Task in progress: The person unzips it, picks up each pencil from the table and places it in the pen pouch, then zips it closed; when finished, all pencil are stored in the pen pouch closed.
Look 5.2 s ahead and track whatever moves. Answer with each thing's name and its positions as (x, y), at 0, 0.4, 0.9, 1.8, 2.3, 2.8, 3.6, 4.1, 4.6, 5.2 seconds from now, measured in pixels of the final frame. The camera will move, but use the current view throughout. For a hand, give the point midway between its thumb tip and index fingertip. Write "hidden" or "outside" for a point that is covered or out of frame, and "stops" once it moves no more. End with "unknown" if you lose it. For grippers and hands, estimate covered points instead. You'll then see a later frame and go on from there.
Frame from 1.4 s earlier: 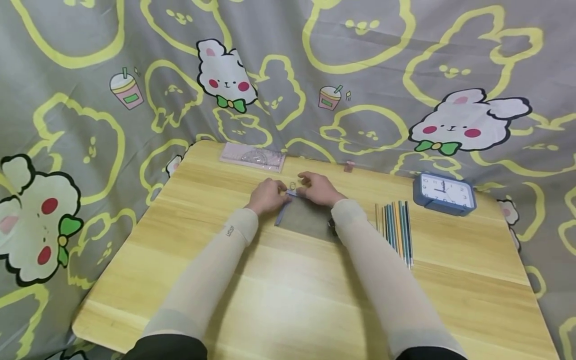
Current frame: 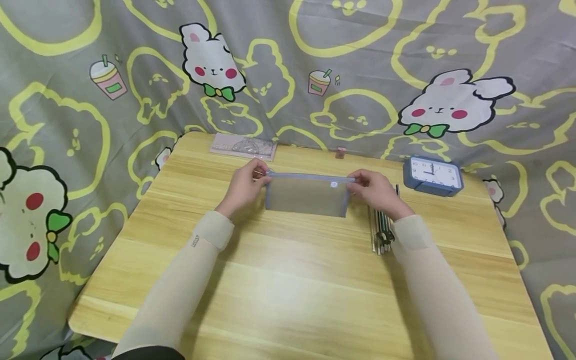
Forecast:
gray mesh zipper pouch: (307, 195) (308, 201) (309, 200) (294, 202) (293, 202) (303, 203) (306, 198) (313, 194) stops
left hand: (269, 176) (269, 183) (271, 188) (273, 192) (274, 192) (267, 192) (260, 186) (301, 204) (313, 196) (319, 206)
right hand: (349, 184) (356, 194) (360, 196) (280, 177) (282, 182) (316, 188) (364, 197) (357, 205) (351, 212) (343, 219)

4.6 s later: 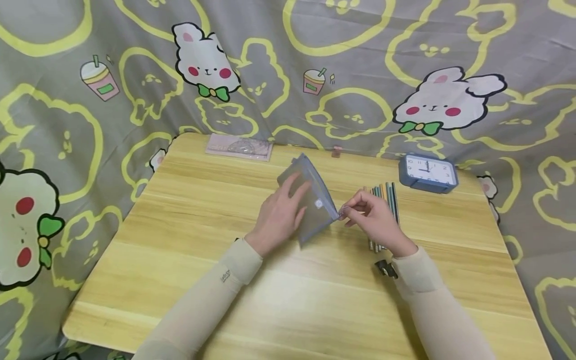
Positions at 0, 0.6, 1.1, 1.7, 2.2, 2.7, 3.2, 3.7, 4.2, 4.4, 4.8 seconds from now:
gray mesh zipper pouch: (311, 199) (310, 198) (304, 204) (300, 213) (301, 210) (304, 213) (303, 216) (309, 212) (314, 206) (312, 205) (306, 206)
left hand: (309, 196) (316, 205) (284, 197) (286, 199) (276, 193) (266, 190) (262, 194) (277, 202) (288, 200) (290, 200) (286, 196)
right hand: (347, 210) (340, 217) (343, 236) (316, 197) (327, 203) (343, 199) (342, 199) (343, 199) (359, 189) (397, 185) (404, 200)

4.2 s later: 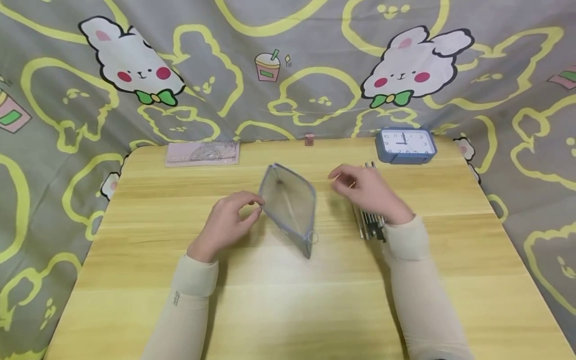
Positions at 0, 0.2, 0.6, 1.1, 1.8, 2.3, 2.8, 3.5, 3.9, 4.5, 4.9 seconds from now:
dark navy pencil: (378, 194) (378, 194) (378, 194) (381, 190) (303, 209) (284, 208) (281, 207) (274, 205) (273, 209) (268, 204) (269, 204)
right hand: (336, 180) (375, 169) (385, 182) (387, 193) (311, 204) (292, 207) (287, 206) (286, 206) (317, 183) (392, 181) (389, 187)

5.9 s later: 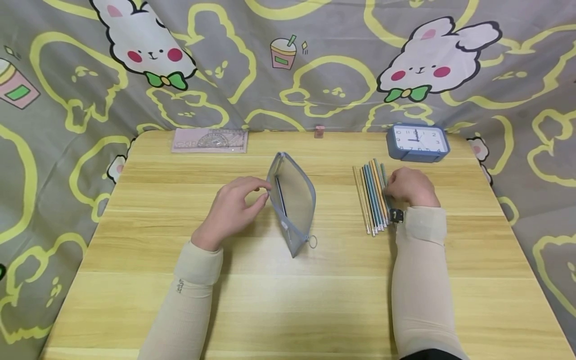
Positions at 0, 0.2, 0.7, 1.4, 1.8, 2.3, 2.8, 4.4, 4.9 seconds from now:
blue striped pencil: (386, 188) (389, 186) (364, 176) (299, 204) (296, 202) (292, 199) (283, 200) stops
right hand: (392, 192) (392, 188) (366, 174) (300, 200) (294, 195) (291, 192) (307, 178) (385, 182) (385, 189)

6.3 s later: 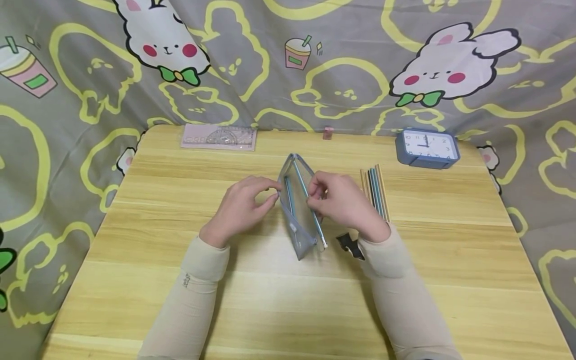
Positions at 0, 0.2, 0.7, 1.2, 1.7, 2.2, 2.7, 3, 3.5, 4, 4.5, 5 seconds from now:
blue striped pencil: (310, 204) (306, 202) (305, 201) (303, 200) (301, 200) (292, 201) stops
orange pencil: (383, 193) (383, 193) (383, 193) (383, 193) (383, 193) (383, 193) (383, 193) (383, 193) (383, 193) (384, 195) (390, 175) (377, 181)
right hand: (313, 199) (307, 198) (304, 194) (302, 195) (300, 197) (305, 193) (360, 178) (395, 185) (388, 187) (389, 193) (394, 171) (380, 176)

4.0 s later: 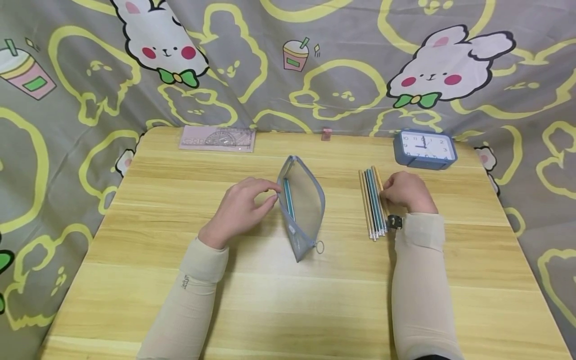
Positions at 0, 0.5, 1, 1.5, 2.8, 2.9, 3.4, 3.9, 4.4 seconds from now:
orange pencil: (382, 195) (387, 175) (373, 181) (329, 210) (302, 200) (301, 199) (300, 199) (291, 201) (290, 201)
right hand: (387, 194) (392, 172) (378, 176) (332, 203) (302, 195) (302, 195) (302, 195) (315, 184) (383, 182)

